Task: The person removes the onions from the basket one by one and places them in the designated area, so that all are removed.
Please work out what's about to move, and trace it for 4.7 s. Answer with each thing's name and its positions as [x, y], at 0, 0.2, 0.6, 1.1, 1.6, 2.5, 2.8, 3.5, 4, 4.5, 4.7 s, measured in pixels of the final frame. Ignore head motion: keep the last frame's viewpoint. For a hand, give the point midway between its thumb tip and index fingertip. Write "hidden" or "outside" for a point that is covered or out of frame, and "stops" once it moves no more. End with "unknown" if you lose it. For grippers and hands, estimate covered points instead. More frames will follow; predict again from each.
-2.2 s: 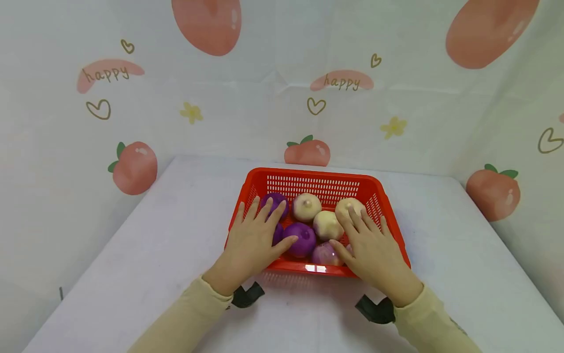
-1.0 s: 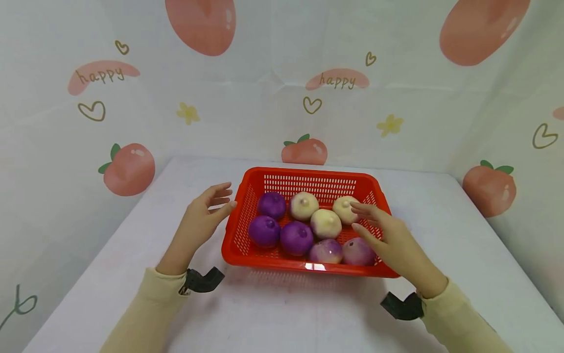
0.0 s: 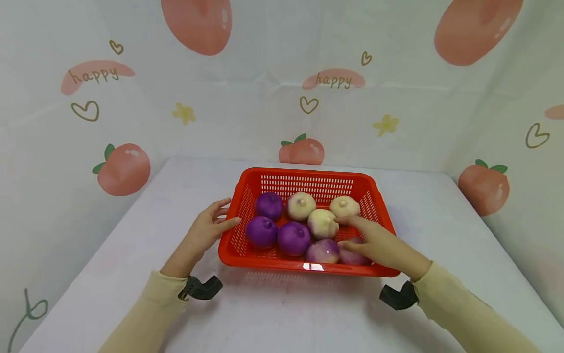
glossy purple and white onion: [353, 253] [353, 253] [353, 253] [353, 251] [352, 246] [379, 207] [396, 196] [412, 196] [411, 202] [408, 202] [405, 200]
right hand: [335, 234] [334, 237] [336, 243] [339, 253] [344, 247] [373, 203] [391, 190] [413, 191] [410, 197] [408, 196] [401, 193]

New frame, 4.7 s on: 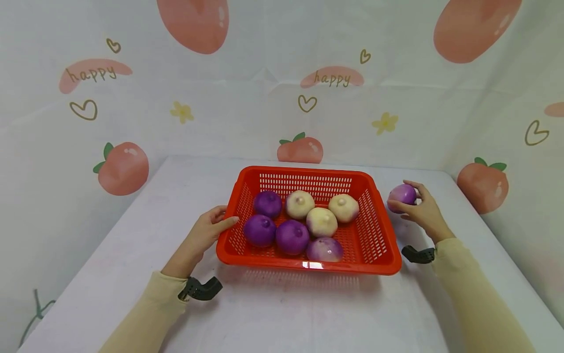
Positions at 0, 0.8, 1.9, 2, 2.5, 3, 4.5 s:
right hand: [399, 191] [391, 188] [390, 196] [390, 196] [392, 194] [404, 181] [323, 250]

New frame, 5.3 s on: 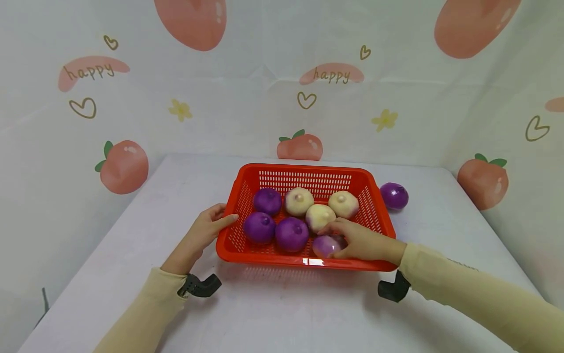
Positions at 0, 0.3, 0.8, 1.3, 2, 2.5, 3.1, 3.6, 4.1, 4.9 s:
glossy white and purple onion: [329, 247] [333, 234] [350, 215] [389, 186] [435, 177] [436, 186] [427, 195] [425, 197] stops
right hand: [322, 248] [327, 233] [346, 212] [387, 179] [441, 171] [441, 183] [435, 197] stops

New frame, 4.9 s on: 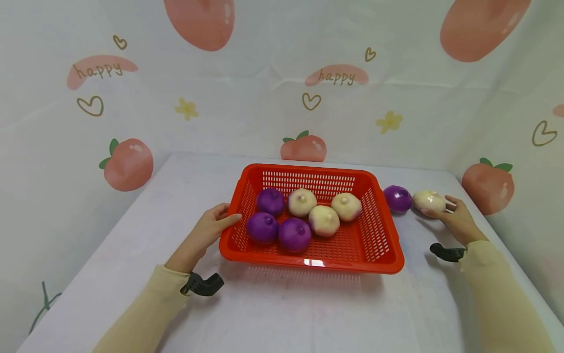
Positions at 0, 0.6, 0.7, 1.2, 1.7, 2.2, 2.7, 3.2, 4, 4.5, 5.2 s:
purple onion: [295, 235] [295, 235] [295, 235] [295, 235] [295, 235] [295, 235] [295, 235] [293, 239] [295, 235] [315, 210] [409, 166]
right hand: [439, 202] [452, 180] [449, 175] [392, 171] [318, 204] [292, 220] [286, 228] [287, 241] [286, 233] [309, 208] [412, 161]

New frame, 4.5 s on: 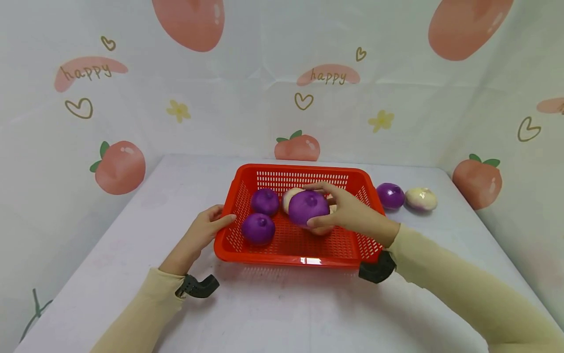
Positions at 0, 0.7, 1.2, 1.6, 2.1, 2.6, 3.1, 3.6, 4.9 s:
purple onion: [309, 209] [401, 163] [442, 170] [462, 183] [468, 202] [458, 205] stops
right hand: [304, 206] [404, 158] [448, 168] [464, 178] [469, 198] [464, 201] [461, 201] [463, 200] [459, 168]

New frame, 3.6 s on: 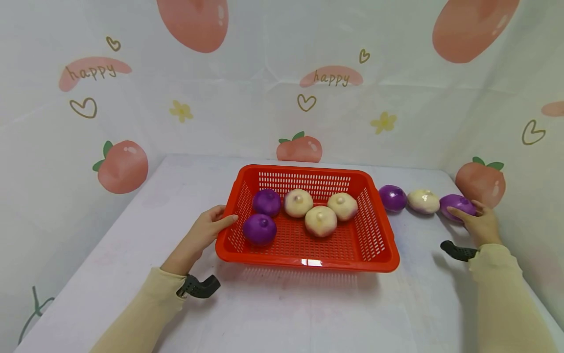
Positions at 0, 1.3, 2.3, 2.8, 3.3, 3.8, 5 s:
right hand: [466, 204] [462, 171] [338, 187] [319, 206] [316, 216] [314, 222] [311, 229]

